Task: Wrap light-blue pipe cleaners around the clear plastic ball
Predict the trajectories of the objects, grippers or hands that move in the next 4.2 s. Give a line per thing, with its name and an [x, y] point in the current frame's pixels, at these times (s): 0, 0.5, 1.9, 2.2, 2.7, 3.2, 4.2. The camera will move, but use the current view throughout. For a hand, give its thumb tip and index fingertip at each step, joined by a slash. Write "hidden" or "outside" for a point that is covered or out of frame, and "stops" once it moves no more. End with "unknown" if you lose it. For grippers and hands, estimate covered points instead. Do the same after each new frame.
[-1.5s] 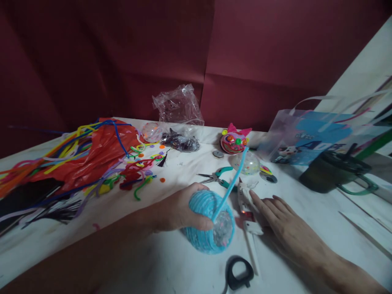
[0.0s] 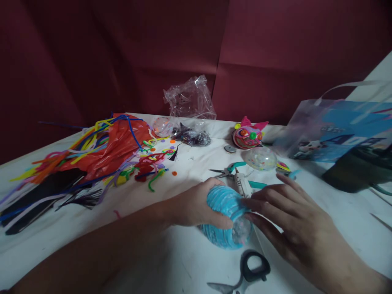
clear plastic ball wrapped in light blue: [225, 217] [225, 217] [228, 224] [228, 226] [229, 225] [229, 227] [232, 231]
light-blue pipe cleaner: [246, 204] [240, 209] [246, 218] [246, 217] [252, 221] [248, 223] [249, 233]
left hand: [234, 230]/[228, 191] [236, 232]/[230, 194] [246, 236]/[236, 202] [242, 239]/[234, 203] [242, 238]/[232, 199] [240, 240]/[232, 202] [244, 244]/[234, 206]
right hand: [255, 210]/[241, 205] [247, 209]/[245, 217] [254, 222]/[251, 233] [252, 223]/[248, 233] [257, 220]/[261, 235] [250, 221]/[256, 234] [246, 231]/[257, 237]

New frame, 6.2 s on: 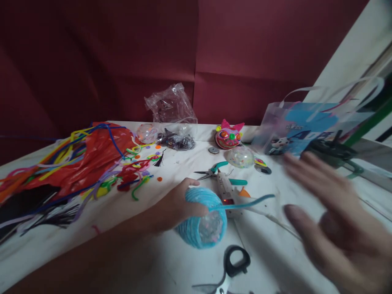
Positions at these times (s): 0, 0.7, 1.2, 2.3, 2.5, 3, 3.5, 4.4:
light-blue pipe cleaner: [244, 204] [224, 212] [223, 214] [220, 222] [220, 222] [220, 222] [223, 222] [226, 221]
left hand: [209, 212]/[202, 188] [210, 218]/[204, 188] [211, 218]/[201, 189] [207, 229]/[208, 197] [206, 228]/[209, 197] [207, 227]/[208, 198] [215, 230]/[204, 198] [212, 224]/[202, 192]
right hand: [291, 200]/[285, 171] [232, 214]/[233, 225] [226, 217]/[242, 241] [222, 220]/[233, 242] [222, 219]/[233, 242] [222, 219]/[234, 243] [223, 222]/[235, 243] [234, 222]/[240, 242]

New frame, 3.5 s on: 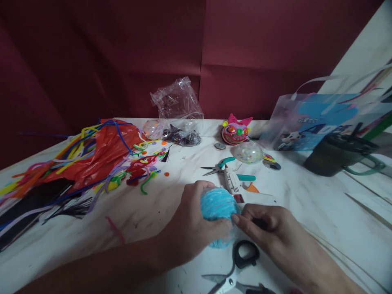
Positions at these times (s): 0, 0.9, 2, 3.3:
clear plastic ball wrapped in light blue: [218, 216] [219, 215] [218, 213] [213, 209]
light-blue pipe cleaner: [233, 216] [237, 215] [237, 214] [255, 204]
left hand: [226, 223]/[214, 192] [222, 217]/[211, 186] [222, 215]/[213, 188] [216, 203]/[207, 182]
right hand: [234, 215]/[246, 236] [246, 215]/[252, 235] [242, 217]/[254, 231] [276, 179]/[272, 184]

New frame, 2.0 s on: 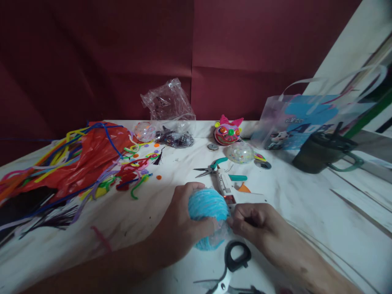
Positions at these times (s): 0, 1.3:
light-blue pipe cleaner: [227, 217] [243, 206]
left hand: [211, 219]/[203, 191] [206, 208]/[197, 185]
right hand: [231, 221]/[243, 234] [265, 180]/[261, 184]

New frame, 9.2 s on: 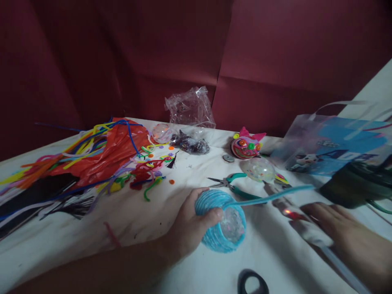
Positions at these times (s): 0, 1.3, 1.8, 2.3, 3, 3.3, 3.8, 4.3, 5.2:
clear plastic ball wrapped in light blue: [221, 220] [228, 233] [230, 234] [231, 238] [232, 239] [232, 240] [227, 242] [221, 243] [216, 244]
light-blue pipe cleaner: [268, 198] hidden hidden hidden [312, 259] [305, 254] [292, 249] [284, 246] [273, 231]
left hand: [221, 209]/[213, 193] [236, 247]/[222, 202] [234, 251]/[223, 205] [236, 257]/[229, 209] [234, 250]/[228, 206] [244, 247]/[233, 209] [230, 249]/[226, 215] [227, 256]/[228, 214] [234, 274]/[216, 216]

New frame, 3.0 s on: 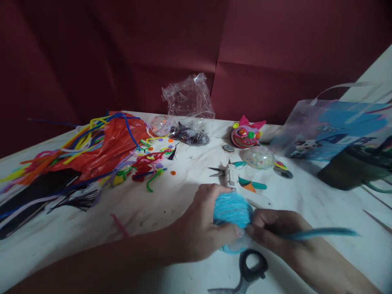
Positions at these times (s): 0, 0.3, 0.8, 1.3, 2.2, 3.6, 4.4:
clear plastic ball wrapped in light blue: [233, 220] [233, 222] [229, 224] [224, 225] [218, 225] [215, 227] [214, 227]
light-blue pipe cleaner: [309, 234] [303, 229] [292, 225] [283, 223] [273, 210] [274, 227] [266, 218]
left hand: [236, 230]/[229, 192] [246, 227]/[234, 194] [233, 230]/[228, 199] [229, 235]/[229, 198] [237, 250]/[217, 201] [225, 243]/[213, 207] [224, 246]/[215, 204]
right hand: [245, 228]/[261, 239] [252, 229]/[261, 243] [242, 231]/[255, 243] [233, 231]/[248, 243] [232, 228]/[241, 234] [231, 226]/[242, 241] [226, 223]/[233, 234]

